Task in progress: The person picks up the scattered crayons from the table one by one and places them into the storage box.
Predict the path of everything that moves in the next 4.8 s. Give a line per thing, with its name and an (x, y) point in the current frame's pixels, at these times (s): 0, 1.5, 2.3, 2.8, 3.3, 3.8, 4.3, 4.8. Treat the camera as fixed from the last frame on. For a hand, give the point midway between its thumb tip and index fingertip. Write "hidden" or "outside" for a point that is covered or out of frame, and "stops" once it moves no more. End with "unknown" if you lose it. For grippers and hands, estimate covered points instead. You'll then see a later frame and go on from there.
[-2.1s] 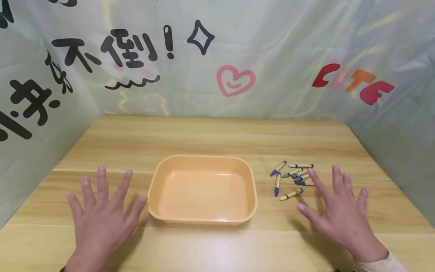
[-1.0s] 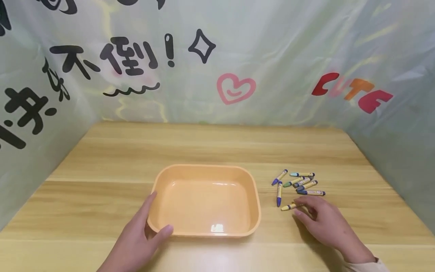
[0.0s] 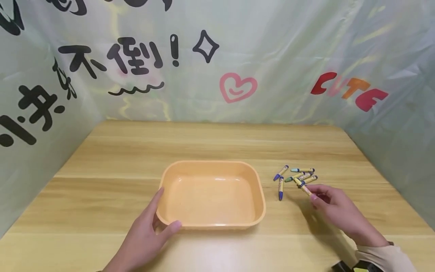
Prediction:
orange plastic storage box: (211, 195) (210, 185) stops
yellow crayon: (303, 187) (278, 156) (260, 148) (243, 145) (226, 154) (221, 162) (218, 171) (219, 175)
left hand: (174, 204) (174, 196) (176, 196) (175, 195) stops
right hand: (312, 194) (281, 163) (263, 154) (246, 150) (230, 157) (226, 167) (225, 173) (223, 177)

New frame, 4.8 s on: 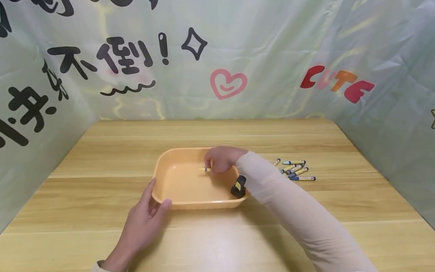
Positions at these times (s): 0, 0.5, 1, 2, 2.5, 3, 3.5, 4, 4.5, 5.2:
light blue crayon: (294, 162) (294, 162) (294, 162) (294, 162) (294, 163) (292, 162) (292, 159) (289, 151) (284, 150) (273, 140)
right hand: (215, 172) (214, 165) (234, 150) (289, 156) (300, 163) (299, 163) (298, 161) (296, 153) (291, 151) (279, 140)

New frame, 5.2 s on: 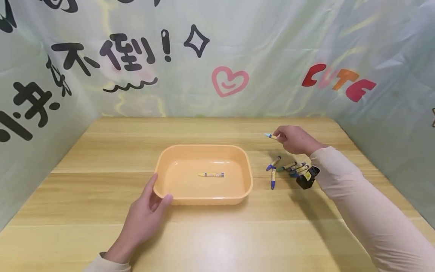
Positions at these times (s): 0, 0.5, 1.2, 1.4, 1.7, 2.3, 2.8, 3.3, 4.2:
light blue crayon: (275, 138) (267, 131) (250, 129) (246, 130) (241, 134) (227, 140) (216, 145) (211, 153) (212, 167)
right hand: (280, 137) (273, 132) (256, 130) (252, 131) (246, 135) (233, 140) (222, 146) (216, 154) (218, 168)

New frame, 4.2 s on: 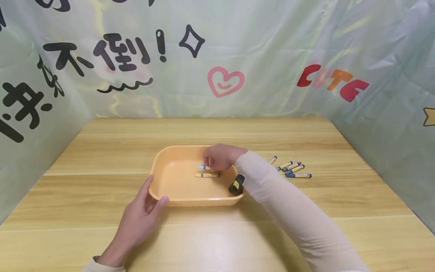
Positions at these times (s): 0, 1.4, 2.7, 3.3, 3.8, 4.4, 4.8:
blue-violet crayon: (271, 162) (271, 162) (271, 162) (272, 164) (269, 161) (264, 152) (262, 144)
right hand: (214, 168) (237, 143) (274, 156) (277, 161) (276, 163) (274, 155) (269, 146)

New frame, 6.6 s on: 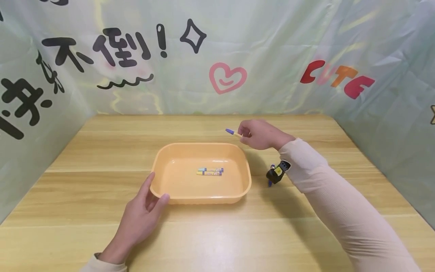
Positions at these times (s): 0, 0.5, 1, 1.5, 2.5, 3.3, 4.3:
blue-violet crayon: (236, 134) (227, 135) (218, 137) (210, 140) (210, 163) (211, 166) (212, 166)
right hand: (244, 138) (235, 138) (224, 139) (216, 143) (217, 163) (220, 164) (246, 142)

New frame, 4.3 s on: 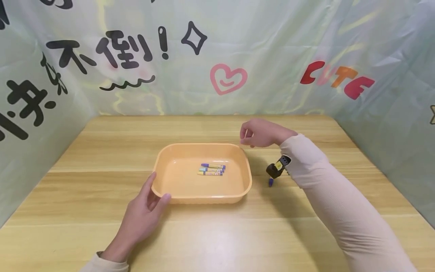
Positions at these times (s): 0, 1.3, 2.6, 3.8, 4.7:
dark blue crayon: (271, 179) (272, 176) (263, 158) (247, 141) (231, 141)
right hand: (246, 142) (279, 175) (270, 161) (253, 145) (237, 144)

